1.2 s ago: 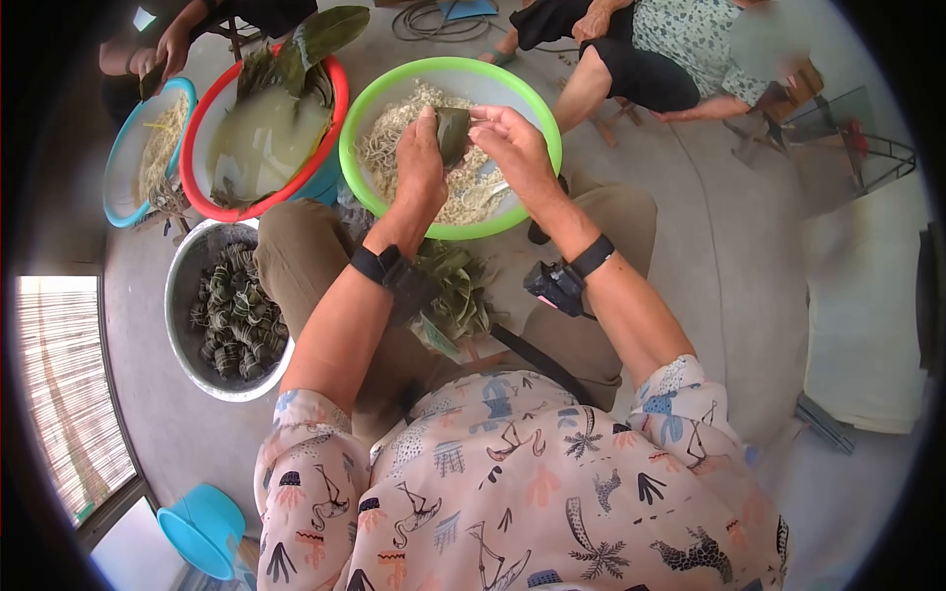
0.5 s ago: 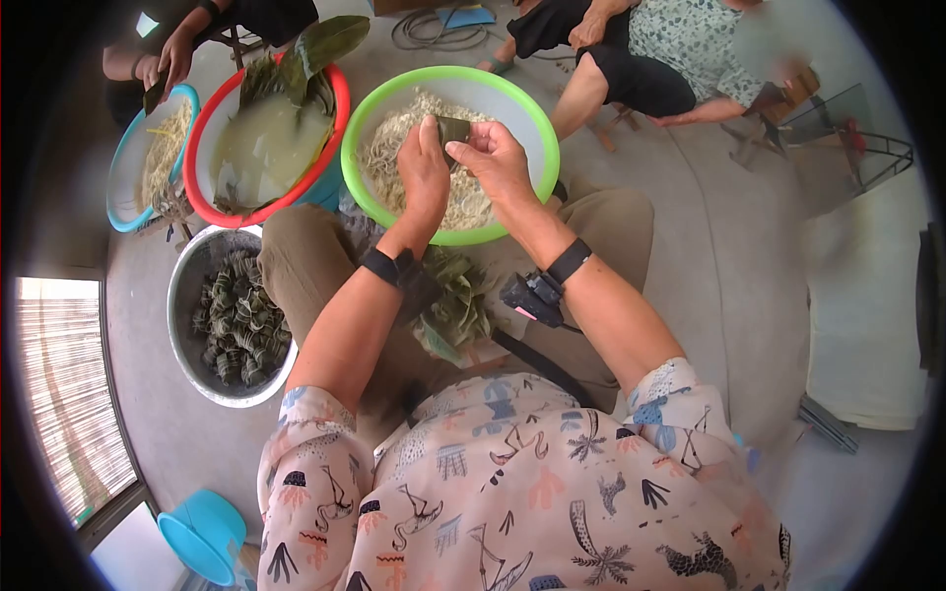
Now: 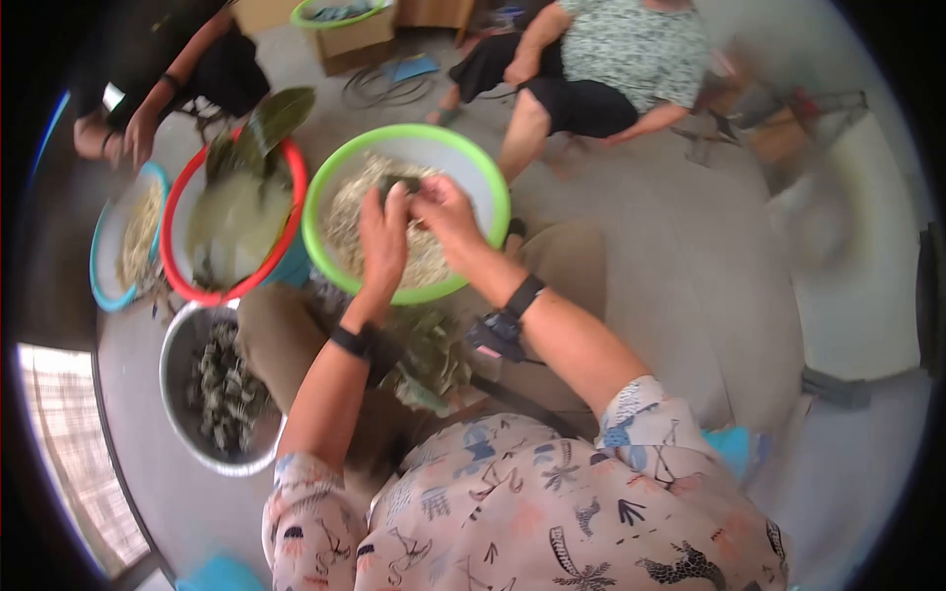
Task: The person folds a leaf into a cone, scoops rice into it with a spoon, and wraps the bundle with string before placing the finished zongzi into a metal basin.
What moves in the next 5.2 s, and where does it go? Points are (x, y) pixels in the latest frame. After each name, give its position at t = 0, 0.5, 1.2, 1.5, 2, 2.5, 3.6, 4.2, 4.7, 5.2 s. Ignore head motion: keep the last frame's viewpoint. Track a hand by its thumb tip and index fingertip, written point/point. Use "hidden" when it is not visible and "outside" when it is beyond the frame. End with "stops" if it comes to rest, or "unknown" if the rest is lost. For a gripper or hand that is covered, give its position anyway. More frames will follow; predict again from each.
green leaf-wrapped rice bundle: (398, 189) (405, 194) (410, 198) (418, 203) (404, 210) (386, 215) (386, 167) (318, 202) (274, 199) (346, 199)
length of white string: hidden hidden hidden hidden hidden hidden (435, 131) (481, 138) (459, 156) (403, 189)
left hand: (398, 189)/(400, 197) (395, 193)/(401, 204) (389, 189)/(404, 203) (395, 195)/(412, 211) (377, 206)/(401, 209) (357, 209)/(382, 210) (365, 137)/(401, 151) (306, 172)/(338, 185) (260, 165)/(295, 177) (337, 160)/(367, 181)
right hand: (406, 197)/(414, 187) (414, 203)/(417, 197) (416, 269)/(422, 256) (413, 257)/(417, 245) (364, 202)/(366, 196) (367, 197)/(369, 195) (446, 124)/(445, 123) (544, 122)/(541, 123) (538, 146)/(538, 148) (413, 200)/(400, 176)

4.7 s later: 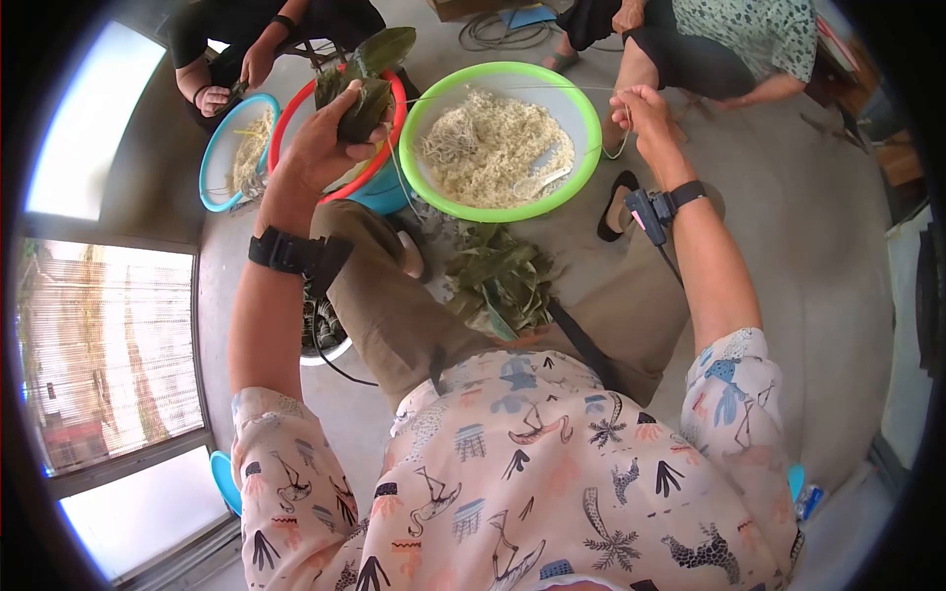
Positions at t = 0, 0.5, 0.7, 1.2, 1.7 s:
green leaf-wrapped rice bundle: (364, 111) (425, 114) (431, 115) stops
length of white string: (532, 87) (476, 109) (469, 113) (497, 100) (481, 129)
left hand: (352, 85)/(382, 95) (417, 83)/(445, 101) (421, 87)/(450, 105) (419, 91)/(444, 112) (422, 89)/(448, 114)
right hand: (620, 90)/(621, 92) (483, 118)/(475, 99) (476, 115)/(471, 115) (531, 110)/(525, 94) (488, 129)/(485, 128)

